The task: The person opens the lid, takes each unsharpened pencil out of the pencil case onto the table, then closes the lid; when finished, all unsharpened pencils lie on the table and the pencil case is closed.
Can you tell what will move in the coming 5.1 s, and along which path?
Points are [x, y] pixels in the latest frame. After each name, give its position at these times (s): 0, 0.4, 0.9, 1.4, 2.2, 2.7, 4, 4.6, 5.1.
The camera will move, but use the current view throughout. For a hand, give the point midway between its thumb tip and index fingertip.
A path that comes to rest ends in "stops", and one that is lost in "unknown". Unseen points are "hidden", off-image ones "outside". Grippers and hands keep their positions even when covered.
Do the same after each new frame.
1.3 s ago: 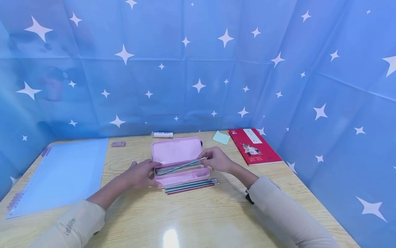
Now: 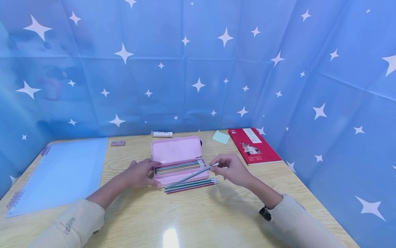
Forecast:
green striped pencil: [192, 176] [193, 183] [194, 187] stops
right hand: [215, 167] [215, 175] [219, 183] [222, 184] [221, 184] [220, 184] [205, 168] stops

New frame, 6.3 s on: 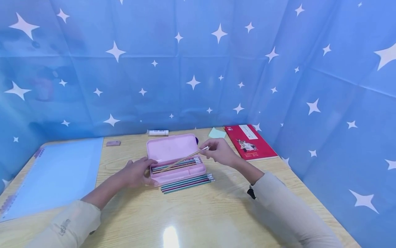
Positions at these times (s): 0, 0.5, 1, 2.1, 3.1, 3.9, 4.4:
yellow striped pencil: [184, 160] [186, 170] [189, 180] [189, 187] stops
right hand: [205, 151] [209, 159] [211, 168] [215, 182] [218, 185] stops

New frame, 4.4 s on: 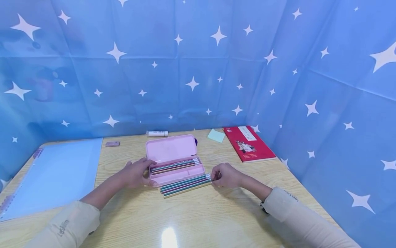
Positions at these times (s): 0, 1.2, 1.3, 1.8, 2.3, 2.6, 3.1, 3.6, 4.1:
right hand: [218, 183] [210, 174] [208, 172] [197, 165] [197, 166] [197, 166] [196, 166] [198, 166] [199, 164]

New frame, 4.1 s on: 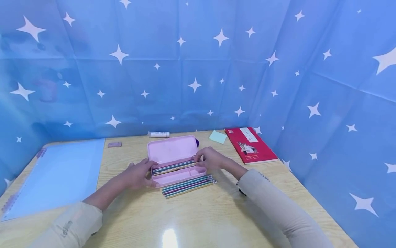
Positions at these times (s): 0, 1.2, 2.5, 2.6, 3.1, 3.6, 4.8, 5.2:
yellow striped pencil: [178, 167] [183, 161] [191, 180] [191, 182] [192, 190] [193, 192] stops
right hand: [201, 165] [201, 153] [215, 166] [215, 168] [219, 183] [222, 187] [202, 167] [201, 165]

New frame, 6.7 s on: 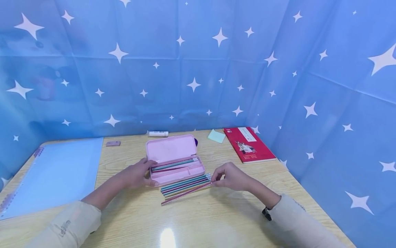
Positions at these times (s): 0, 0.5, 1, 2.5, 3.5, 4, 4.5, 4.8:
red striped pencil: hidden hidden [175, 167] [175, 168] [190, 163] [193, 189] [195, 193] [195, 193]
right hand: [216, 185] [222, 188] [220, 180] [200, 167] [212, 157] [216, 177] [221, 188] [222, 187]

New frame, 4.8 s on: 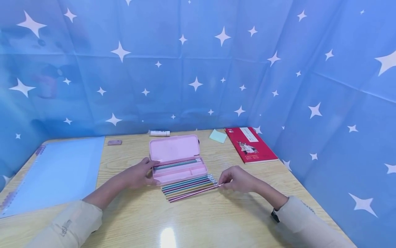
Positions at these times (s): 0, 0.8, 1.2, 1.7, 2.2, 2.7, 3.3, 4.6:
green striped pencil: [176, 165] [176, 165] [176, 165] [176, 165] [176, 165] [176, 166] [176, 166] [196, 186]
right hand: [224, 188] [224, 190] [221, 182] [201, 164] [198, 163] [196, 164] [197, 165] [217, 179]

